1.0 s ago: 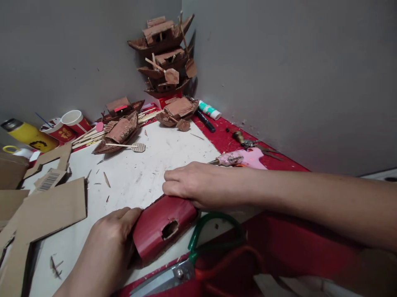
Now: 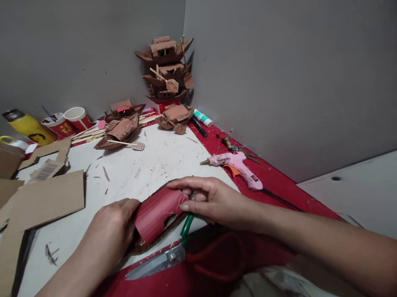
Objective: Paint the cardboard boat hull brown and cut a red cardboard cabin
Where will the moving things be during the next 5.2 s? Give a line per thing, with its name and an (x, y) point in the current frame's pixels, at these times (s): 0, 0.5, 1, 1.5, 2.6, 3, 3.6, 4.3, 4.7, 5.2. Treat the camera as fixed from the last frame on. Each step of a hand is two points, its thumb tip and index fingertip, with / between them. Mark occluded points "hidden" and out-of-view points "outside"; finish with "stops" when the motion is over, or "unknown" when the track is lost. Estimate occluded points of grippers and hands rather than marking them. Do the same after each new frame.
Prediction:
red cardboard cabin piece with a hole: (158, 213) (162, 217) (160, 213) (161, 215) (159, 205) (162, 203) (191, 236) (185, 248) (186, 252) (199, 266)
brown cardboard boat hull: (155, 223) (161, 212) (160, 223) (163, 240) (171, 256) stops
left hand: (130, 219)/(140, 219) (126, 226)/(140, 221) (133, 218)/(143, 223) (134, 222)/(144, 224) (129, 215)/(138, 190) (110, 221)/(106, 184) (174, 240)/(162, 203) (180, 257)/(171, 221) (181, 258)/(173, 231) (186, 265)/(170, 258)
right hand: (180, 208)/(165, 190) (189, 210)/(168, 186) (183, 204)/(168, 176) (183, 205)/(165, 176) (185, 202)/(166, 175) (214, 210)/(187, 156) (234, 247)/(209, 178) (217, 255)/(188, 219) (223, 255)/(195, 232) (226, 264)/(205, 253)

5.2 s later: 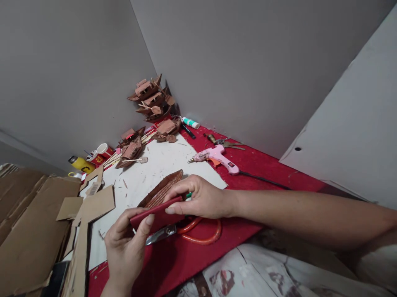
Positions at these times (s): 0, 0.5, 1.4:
red cardboard cabin piece with a hole: (158, 215) (152, 193) (111, 192)
left hand: (150, 214)/(147, 215) (121, 224)/(123, 223) (129, 206)/(130, 208)
right hand: (167, 212)/(161, 210) (177, 202)/(167, 203) (196, 224)/(194, 220)

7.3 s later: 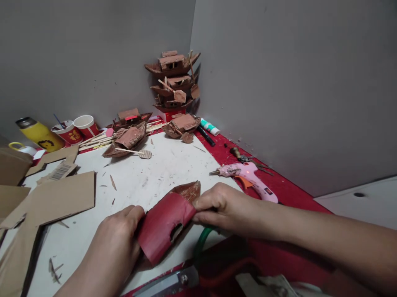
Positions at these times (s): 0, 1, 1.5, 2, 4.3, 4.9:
red cardboard cabin piece with a hole: (165, 225) (169, 228) (169, 223) (170, 227) outside hidden
brown cardboard boat hull: (171, 216) (175, 218) (175, 213) (174, 211) (166, 248) (166, 248)
left hand: (140, 229)/(147, 234) (148, 227)/(157, 228) (148, 225)/(153, 227) (146, 231)/(149, 232) unknown
right hand: (191, 219)/(182, 228) (191, 213)/(197, 221) (192, 213)/(207, 224) (194, 218)/(208, 228) outside unknown

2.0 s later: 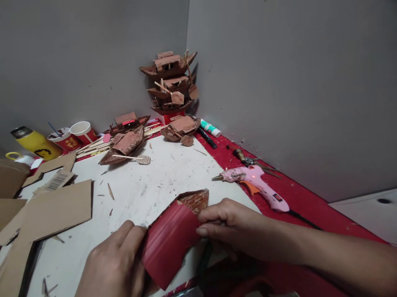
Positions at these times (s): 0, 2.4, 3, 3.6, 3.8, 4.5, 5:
brown cardboard boat hull: (175, 223) (163, 264) stops

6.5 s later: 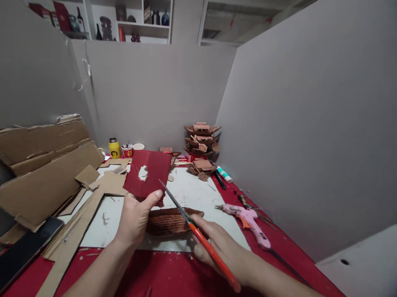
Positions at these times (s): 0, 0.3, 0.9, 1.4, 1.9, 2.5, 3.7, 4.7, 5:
red cardboard cabin piece with a hole: (148, 174) (155, 175) (158, 174) (160, 175) (163, 175) (164, 174) (159, 171) stops
scissors with green and orange handles: (190, 224) (191, 223) (195, 227) (196, 232) (196, 232) (196, 234) (201, 228) stops
left hand: (161, 190)/(158, 190) (164, 193)/(160, 197) (166, 194)/(161, 200) (166, 196)/(162, 201) (167, 196)/(164, 200) (169, 197)/(169, 199) (158, 191)/(155, 197) (156, 190)/(154, 198) (156, 187)/(154, 192)
right hand: (187, 246)/(186, 234) (190, 244)/(184, 233) (192, 254)/(196, 243) (193, 254)/(201, 248) (194, 253)/(199, 247) (193, 254)/(202, 248) (199, 242)/(207, 245) (202, 241)/(213, 250) (200, 237)/(211, 249)

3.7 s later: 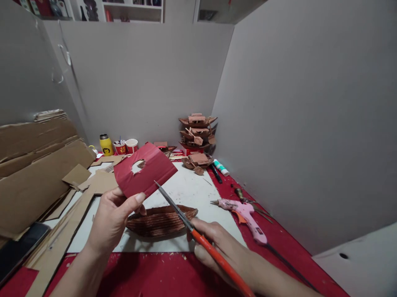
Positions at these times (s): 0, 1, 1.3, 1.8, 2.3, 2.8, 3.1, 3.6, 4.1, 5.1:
red cardboard cabin piece with a hole: (145, 171) (146, 172) (145, 173) (143, 174) (146, 175) (145, 177) (144, 178) (131, 178) (140, 174) (140, 185)
scissors with green and orange handles: (193, 230) (195, 231) (192, 230) (194, 228) (192, 232) (194, 235) (193, 238) (187, 234) (191, 222) (191, 216)
left hand: (144, 194)/(141, 200) (142, 192)/(140, 201) (141, 190)/(140, 194) (149, 196)/(142, 184) (145, 196)/(141, 207) (144, 199)/(135, 213) (143, 195)/(134, 215) (128, 182)/(129, 199) (138, 185)/(137, 173) (145, 189)/(137, 178)
right hand: (189, 246)/(198, 249) (192, 247)/(205, 254) (190, 243)/(203, 253) (200, 242)/(199, 259) (196, 246)/(194, 259) (194, 249)/(205, 259) (192, 253)/(206, 261) (186, 254)/(196, 254) (190, 240)/(201, 240) (192, 237)/(198, 225)

